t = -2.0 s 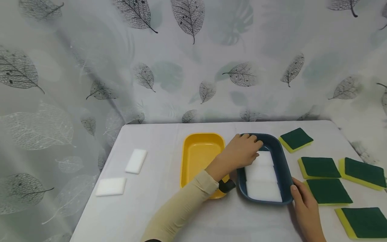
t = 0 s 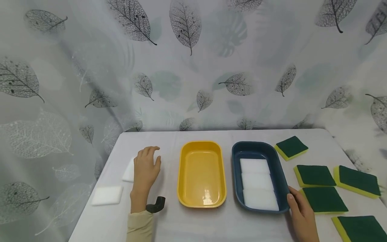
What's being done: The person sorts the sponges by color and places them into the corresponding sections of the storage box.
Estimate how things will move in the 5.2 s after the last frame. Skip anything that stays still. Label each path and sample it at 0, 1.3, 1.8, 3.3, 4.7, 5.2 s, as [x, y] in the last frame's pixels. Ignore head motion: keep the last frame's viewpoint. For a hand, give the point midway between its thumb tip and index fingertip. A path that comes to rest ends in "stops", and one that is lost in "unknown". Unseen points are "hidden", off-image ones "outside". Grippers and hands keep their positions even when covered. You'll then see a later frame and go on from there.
white sponge: [129, 171] [137, 165] [138, 163] [149, 155] [189, 147] [217, 151]
left hand: [161, 153] [138, 164] [139, 163] [148, 149] [191, 146] [218, 153]

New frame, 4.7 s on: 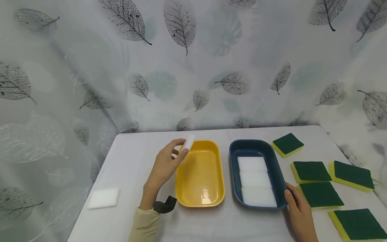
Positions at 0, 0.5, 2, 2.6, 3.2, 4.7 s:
white sponge: [187, 147] [216, 150] [257, 166] [257, 168] [259, 168] [253, 169]
left hand: [189, 145] [216, 152] [257, 165] [255, 170] [258, 171] [208, 178]

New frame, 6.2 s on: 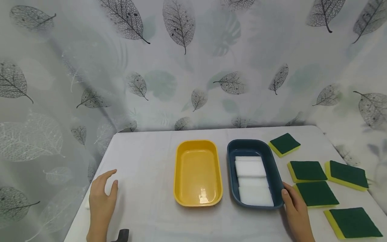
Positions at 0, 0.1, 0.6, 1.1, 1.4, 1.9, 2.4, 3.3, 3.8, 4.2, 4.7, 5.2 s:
white sponge: [88, 204] [88, 204] [88, 204] [88, 204] [102, 198] [101, 198] [101, 196] [112, 187] [137, 185] [155, 176] [177, 170] [199, 169]
left hand: [117, 177] [114, 179] [103, 187] [103, 189] [97, 191] [96, 191] [93, 190] [107, 184] [132, 178] [152, 172] [172, 168] [192, 168]

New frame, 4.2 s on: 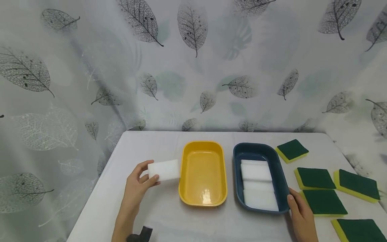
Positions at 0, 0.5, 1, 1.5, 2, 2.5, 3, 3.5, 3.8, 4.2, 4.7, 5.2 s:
white sponge: [164, 170] [183, 167] [205, 168] [228, 175] [248, 181] [260, 187] [261, 191] stops
left hand: [159, 169] [178, 166] [198, 168] [219, 174] [240, 181] [253, 185] [252, 190] [250, 194] [250, 190] [244, 181] [222, 173] [193, 166]

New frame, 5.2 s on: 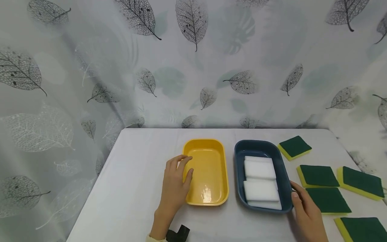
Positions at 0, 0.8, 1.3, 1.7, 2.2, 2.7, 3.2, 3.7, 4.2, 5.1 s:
green and yellow scouring sponge: [295, 147] [295, 147] [295, 147] [294, 148] [292, 149] [291, 149] [291, 145] [284, 136] [265, 140] [227, 147]
left hand: [194, 165] [182, 173] [183, 176] stops
right hand: [293, 186] [297, 164] [301, 152] [300, 150] [296, 150] [293, 148] [292, 144] [284, 136] [264, 138] [224, 146]

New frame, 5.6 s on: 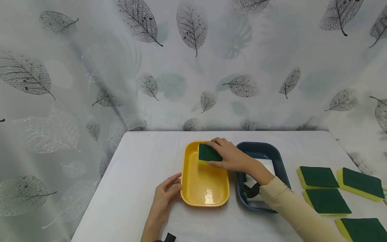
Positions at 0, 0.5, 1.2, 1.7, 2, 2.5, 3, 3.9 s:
green and yellow scouring sponge: [210, 154] [203, 158] stops
right hand: [207, 153] [201, 158] [205, 162] [207, 159] [207, 160] [208, 160] [216, 159] [252, 158]

